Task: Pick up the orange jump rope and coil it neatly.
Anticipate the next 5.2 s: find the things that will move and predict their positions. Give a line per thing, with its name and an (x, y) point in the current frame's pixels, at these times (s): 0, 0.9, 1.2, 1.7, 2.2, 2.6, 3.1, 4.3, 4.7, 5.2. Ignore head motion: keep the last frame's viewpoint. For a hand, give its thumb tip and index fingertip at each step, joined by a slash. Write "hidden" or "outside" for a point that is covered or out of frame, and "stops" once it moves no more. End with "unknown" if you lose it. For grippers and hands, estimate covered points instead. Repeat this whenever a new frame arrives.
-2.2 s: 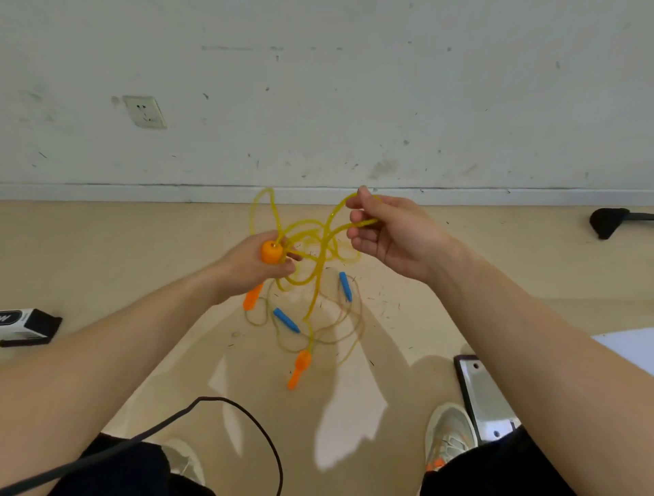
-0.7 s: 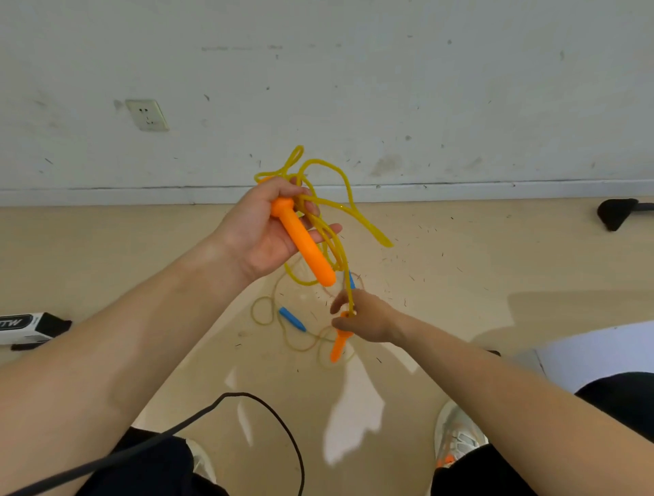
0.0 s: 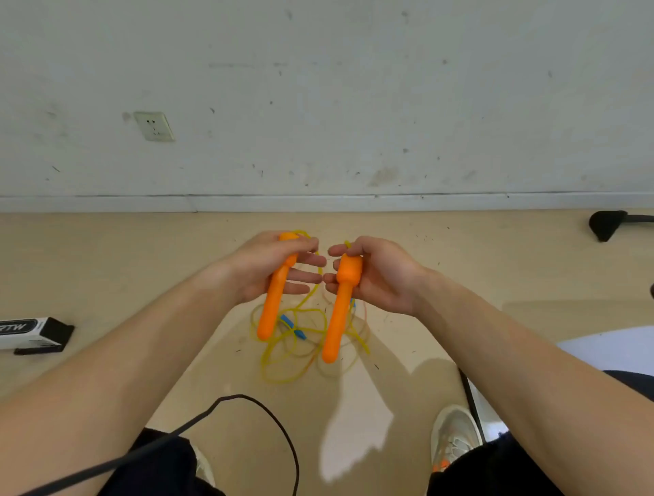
yellow jump rope with orange handles: (310, 307) (305, 303) (306, 318) (319, 323) (328, 342) (331, 332) (315, 307) (304, 309) (312, 304) (316, 297)
left hand: (319, 242)/(320, 250) (334, 282)/(349, 268) (333, 305)/(351, 292) (329, 277)/(352, 284) (348, 309)/(361, 316) (344, 275)/(343, 295) (301, 239)/(316, 247) (310, 250)/(317, 247) (304, 246)/(317, 248) (312, 244)/(328, 224)
right hand: (341, 255)/(327, 256) (343, 238)/(326, 254) (327, 247)/(354, 270) (355, 270)/(347, 270) (348, 293)/(358, 272) (362, 251)/(372, 265) (338, 268)/(336, 280) (328, 278)/(335, 299) (320, 287)/(306, 268) (323, 273)/(308, 251)

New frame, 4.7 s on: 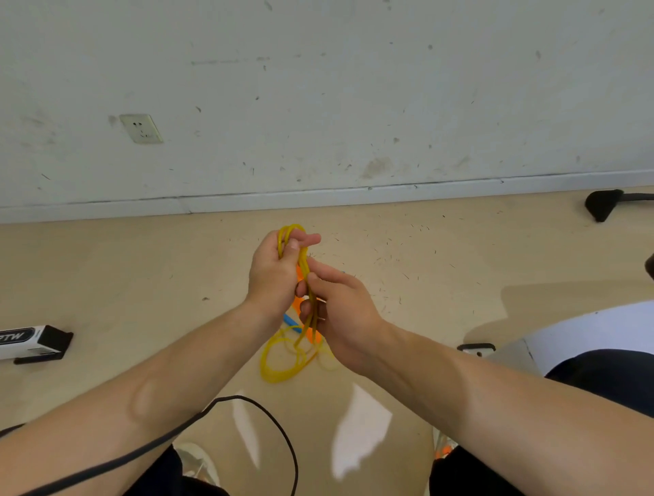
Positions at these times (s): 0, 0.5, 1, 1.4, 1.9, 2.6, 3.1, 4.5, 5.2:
yellow jump rope with orange handles: (301, 297) (304, 289) (300, 267) (306, 261) (290, 238) (290, 287) (313, 288) (301, 249) (316, 296)
left hand: (291, 239)/(304, 239) (299, 236)/(314, 215) (291, 233)/(306, 217) (289, 243)/(292, 222) (269, 217)/(263, 204) (270, 233)/(281, 224) (313, 279)/(310, 240) (295, 229)/(270, 217) (317, 287)/(310, 241)
right hand: (308, 279)/(294, 261) (309, 264)/(294, 243) (294, 285)/(295, 230) (271, 324)/(279, 250) (291, 290)/(281, 305) (305, 269)/(318, 285) (317, 277)/(339, 279) (307, 284)/(312, 317) (335, 285)/(373, 298)

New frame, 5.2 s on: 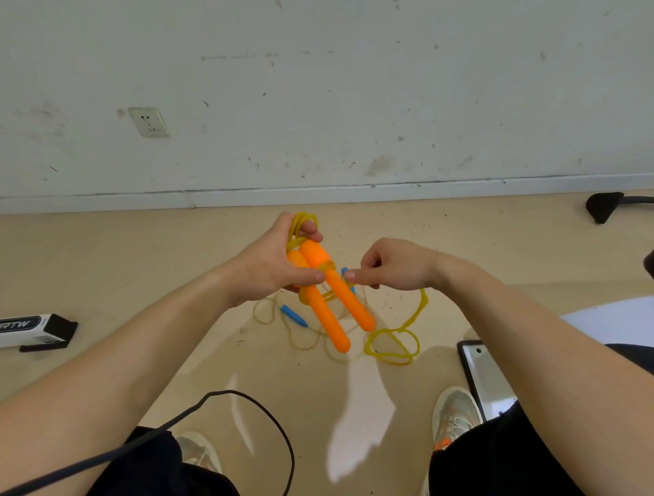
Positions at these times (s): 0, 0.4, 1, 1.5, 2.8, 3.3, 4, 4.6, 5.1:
yellow jump rope with orange handles: (323, 284) (316, 263) (313, 246) (307, 242) (305, 270) (307, 249) (303, 242) (299, 234) (308, 276)
left hand: (325, 275)/(318, 231) (314, 251)/(297, 211) (315, 227)/(274, 212) (306, 223)/(265, 213) (316, 266)/(297, 212) (317, 253)/(291, 196) (293, 228)/(263, 217) (300, 217)/(264, 217) (315, 278)/(303, 229)
right hand: (341, 274)/(379, 287) (339, 249)/(320, 262) (317, 271)/(313, 231) (312, 274)/(308, 270) (338, 265)/(335, 280) (327, 264)/(307, 265) (322, 267)/(307, 232) (310, 268)/(314, 298) (331, 290)/(362, 298)

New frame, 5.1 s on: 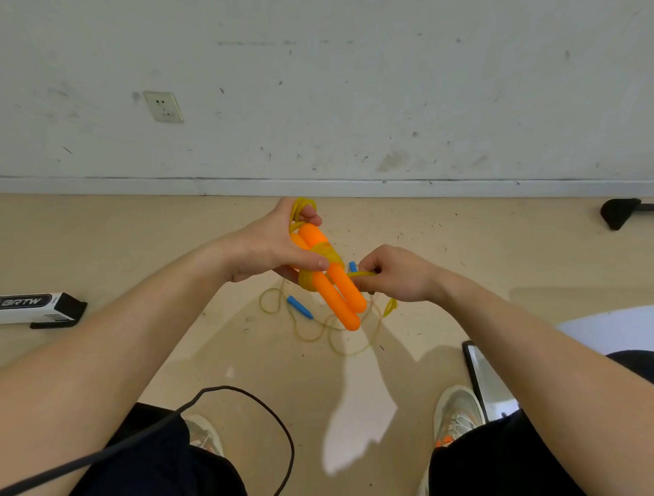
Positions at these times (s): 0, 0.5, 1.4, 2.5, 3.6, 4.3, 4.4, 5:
yellow jump rope with orange handles: (322, 266) (329, 286) (321, 243) (321, 264) (309, 227) (321, 275) (323, 274) (307, 226)
left hand: (330, 267)/(318, 218) (337, 297)/(336, 237) (328, 219)/(286, 204) (324, 271)/(313, 216) (314, 209)/(276, 211) (335, 284)/(318, 223) (336, 282)/(319, 219) (322, 219)/(269, 186)
right hand: (343, 281)/(374, 291) (349, 280)/(386, 288) (339, 261)/(319, 224) (349, 266)/(358, 272) (325, 262)/(312, 243) (345, 273)/(354, 282) (351, 269)/(353, 286) (352, 233)/(335, 228)

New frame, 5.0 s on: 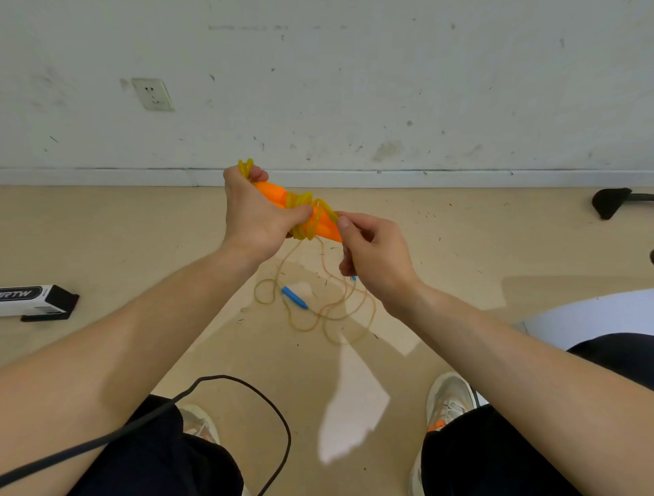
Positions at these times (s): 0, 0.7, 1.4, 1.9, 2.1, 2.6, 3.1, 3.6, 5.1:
yellow jump rope with orange handles: (299, 213) (288, 205) (302, 223) (300, 231) (301, 234) (308, 229) (327, 255) (327, 261) (335, 265)
left hand: (315, 205)/(261, 172) (288, 191)/(244, 177) (315, 214)/(257, 204) (322, 226)/(263, 218) (317, 226)/(262, 227) (322, 222)/(270, 219) (343, 268)/(315, 205) (349, 279)/(330, 206) (296, 197)/(329, 210)
right hand: (345, 219)/(328, 215) (369, 208)/(350, 215) (345, 239)/(344, 249) (338, 241)/(340, 252) (331, 249)/(337, 261) (316, 266)/(318, 279) (345, 245)/(341, 247) (329, 245)/(324, 253) (337, 233)/(355, 255)

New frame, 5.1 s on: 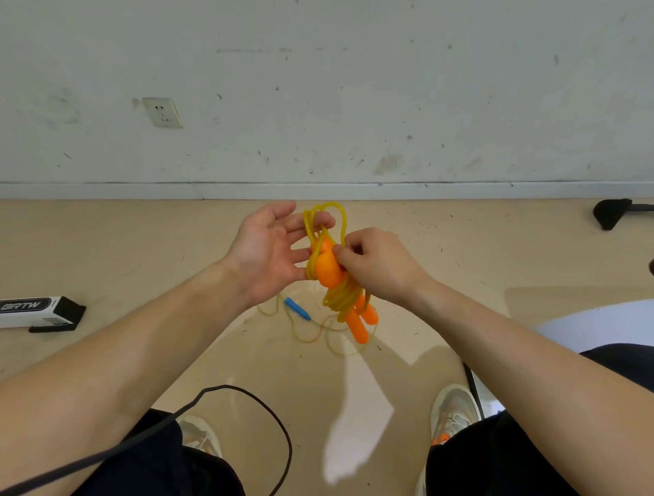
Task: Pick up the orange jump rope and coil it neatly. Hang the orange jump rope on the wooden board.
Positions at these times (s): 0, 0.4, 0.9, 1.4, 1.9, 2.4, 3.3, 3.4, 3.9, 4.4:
yellow jump rope with orange handles: (336, 276) (342, 299) (336, 311) (340, 295) (329, 272) (336, 285) (323, 231) (330, 219) (317, 7) hidden
left hand: (299, 210)/(331, 224) (326, 233)/(348, 247) (331, 242)/(354, 262) (313, 229)/(336, 234) (328, 229)/(332, 219) (325, 229)/(340, 231) (326, 170)/(335, 171) (317, 155)/(324, 155) outside unknown
right hand: (338, 245)/(356, 266) (358, 221)/(331, 215) (355, 245)/(340, 234) (344, 238)/(340, 228) (329, 247)/(346, 228) (332, 261)/(342, 274) (339, 203)/(334, 207) (335, 186)/(329, 189) outside unknown

